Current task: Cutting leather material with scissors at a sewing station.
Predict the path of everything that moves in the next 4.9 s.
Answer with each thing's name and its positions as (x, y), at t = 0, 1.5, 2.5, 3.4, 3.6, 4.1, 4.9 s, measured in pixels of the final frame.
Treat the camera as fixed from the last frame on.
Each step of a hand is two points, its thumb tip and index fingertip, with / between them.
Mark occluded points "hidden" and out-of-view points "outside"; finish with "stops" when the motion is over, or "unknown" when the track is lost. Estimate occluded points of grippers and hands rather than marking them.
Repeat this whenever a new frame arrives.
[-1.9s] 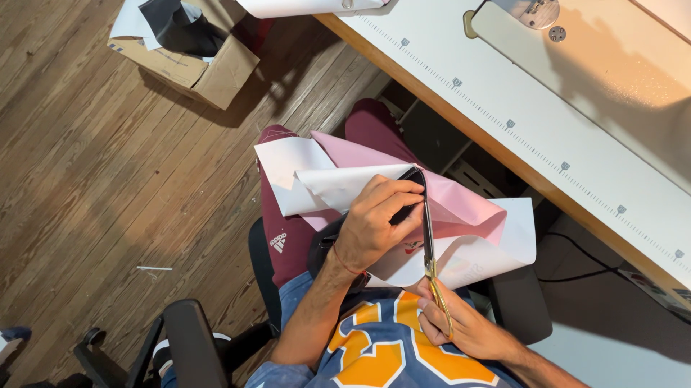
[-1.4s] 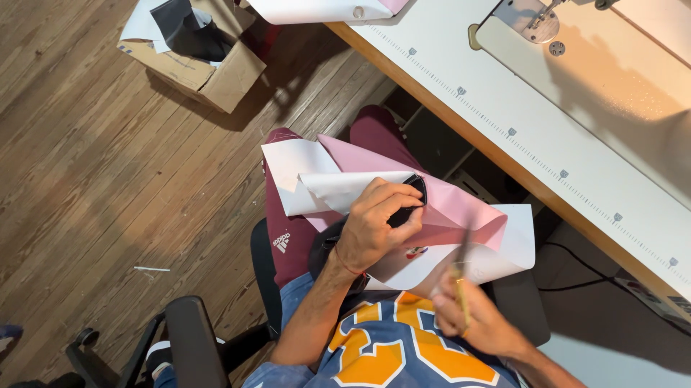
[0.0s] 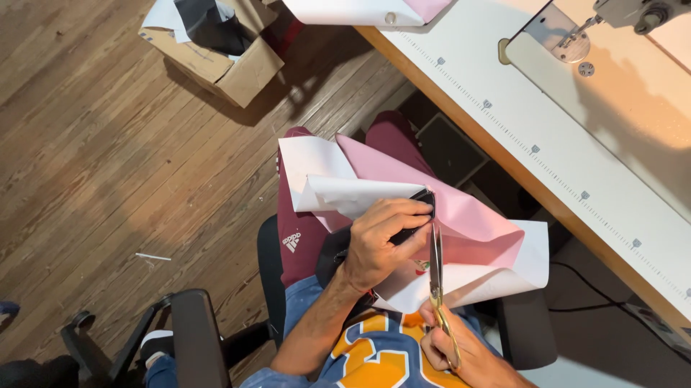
gold-handled scissors: (436, 293) (475, 301) (490, 291) (431, 274) (430, 276) (429, 279) (426, 272)
left hand: (427, 229)/(425, 220) (420, 228)/(421, 220) (416, 218)/(416, 212) stops
right hand: (435, 324)/(427, 325) (444, 333)/(450, 321) (499, 355)/(460, 315) (426, 307)/(420, 309) (423, 305)/(423, 316) (418, 311)/(415, 316) (421, 306)/(419, 307)

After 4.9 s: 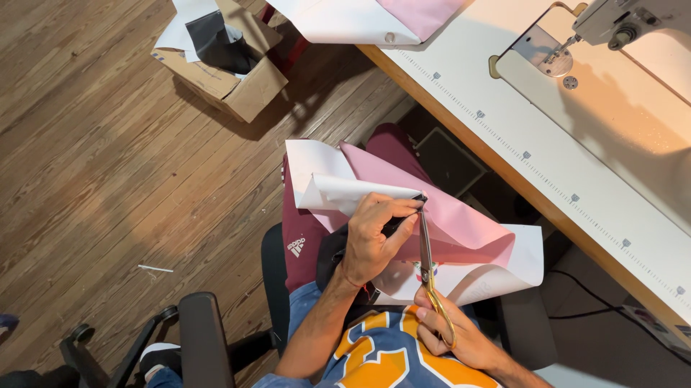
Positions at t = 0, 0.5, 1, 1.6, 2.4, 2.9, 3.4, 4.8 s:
gold-handled scissors: (426, 276) (546, 283) (499, 218) (429, 298) (428, 283) (426, 284) (474, 292) (420, 283)
right hand: (421, 309)/(420, 310) (448, 281)/(500, 270) (429, 227)/(469, 227) (438, 337)/(426, 333) (415, 310)/(418, 317) (415, 311)/(415, 320) (440, 345)/(450, 332) (425, 310)/(415, 320)

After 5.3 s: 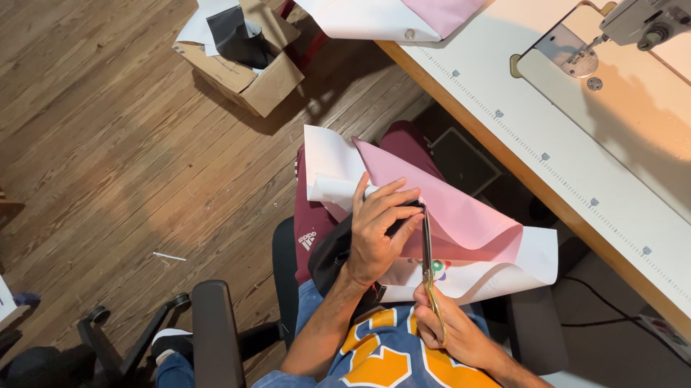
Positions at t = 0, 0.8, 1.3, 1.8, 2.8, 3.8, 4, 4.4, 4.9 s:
gold-handled scissors: (429, 276) (427, 279) (551, 256) (496, 245) (552, 221) (426, 273) stops
left hand: (421, 219)/(420, 217) (424, 222)/(423, 219) (423, 226)/(422, 227) (421, 234)/(420, 234) (423, 227)/(422, 224) (412, 214)/(410, 207) stops
right hand: (418, 304)/(420, 311) (415, 306)/(415, 314) (470, 297)/(503, 269) (445, 240)/(474, 234) (488, 243)/(513, 240) (431, 305)/(422, 312) stops

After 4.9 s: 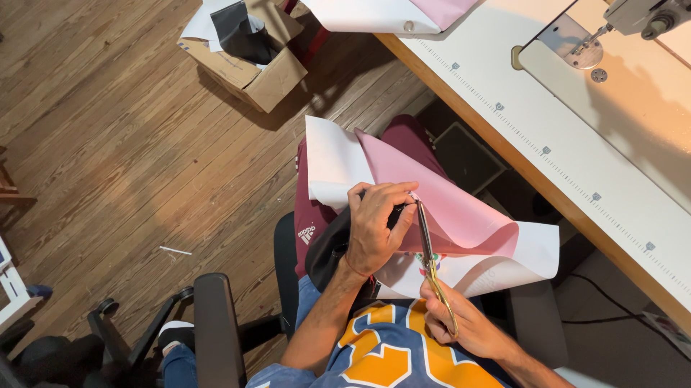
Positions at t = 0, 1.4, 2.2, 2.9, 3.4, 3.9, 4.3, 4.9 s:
gold-handled scissors: (431, 268) (550, 245) (494, 213) (497, 205) (446, 275) (435, 274) (440, 272) (442, 273)
left hand: (417, 208)/(415, 202) (421, 221)/(418, 218) (427, 229)/(425, 218) (422, 215)/(417, 213) (413, 210)/(411, 203) (418, 215)/(414, 207) stops
right hand: (437, 298)/(430, 306) (460, 264)/(509, 251) (436, 230)/(464, 218) (430, 213)/(470, 206) (461, 302)/(443, 310) (441, 304)/(429, 309) stops

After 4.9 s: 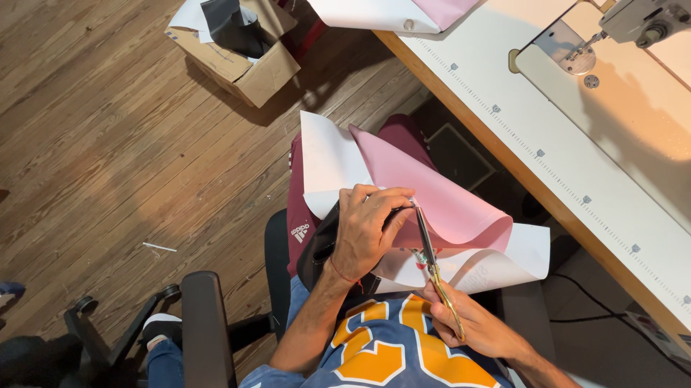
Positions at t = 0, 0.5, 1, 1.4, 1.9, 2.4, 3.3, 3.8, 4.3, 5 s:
gold-handled scissors: (433, 271) (446, 274) (450, 279) (451, 279) (546, 256) (484, 222) (450, 270) (432, 279) (443, 285) (441, 286)
left hand: (413, 213)/(409, 204) (418, 215)/(417, 207) (425, 219)/(424, 212) (423, 220)/(424, 211) (423, 222)/(421, 213) (417, 221)/(409, 217) (408, 217)/(402, 209) (412, 221)/(406, 212) (420, 227)/(416, 222) (416, 226)/(416, 224)
right hand: (437, 301)/(421, 303) (450, 301)/(443, 311) (456, 305)/(446, 319) (457, 305)/(453, 319) (468, 306)/(507, 265) (424, 220)/(460, 221) (461, 292)/(446, 305) (432, 311)/(430, 318) (442, 315)/(443, 326) (439, 319)/(440, 328)

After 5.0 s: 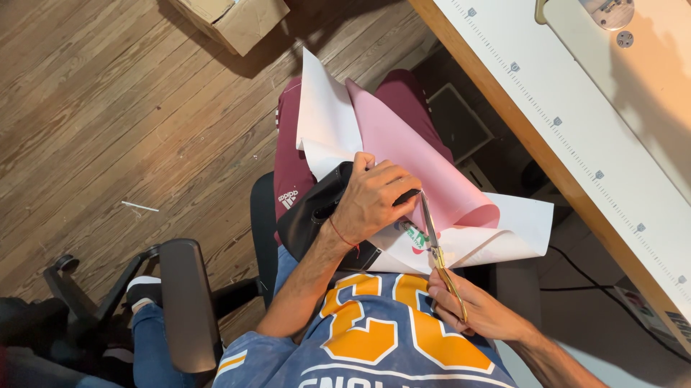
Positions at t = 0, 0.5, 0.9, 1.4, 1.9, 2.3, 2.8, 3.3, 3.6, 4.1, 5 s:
gold-handled scissors: (436, 254) (465, 261) (549, 225) (470, 204) (544, 197) (441, 248) (446, 250) (447, 250) (447, 252) (450, 254) (545, 228)
left hand: (415, 193)/(416, 190) (407, 192)/(405, 186) (417, 193)/(413, 190) (416, 191)/(412, 184) (409, 186)/(403, 179) (412, 190)/(405, 179) (411, 188)/(411, 183) (415, 188)/(417, 185) (413, 189)/(415, 186) (410, 194)/(414, 189) (404, 186)/(404, 180)
right hand: (432, 287)/(433, 295) (453, 292)/(458, 296) (443, 231)/(497, 204) (424, 181)/(453, 191) (464, 197)/(491, 200) (447, 277)/(440, 285) (455, 280)/(442, 285) (445, 279)/(442, 289) (449, 281)/(444, 293) (456, 280)/(454, 295) (466, 277)/(501, 239)

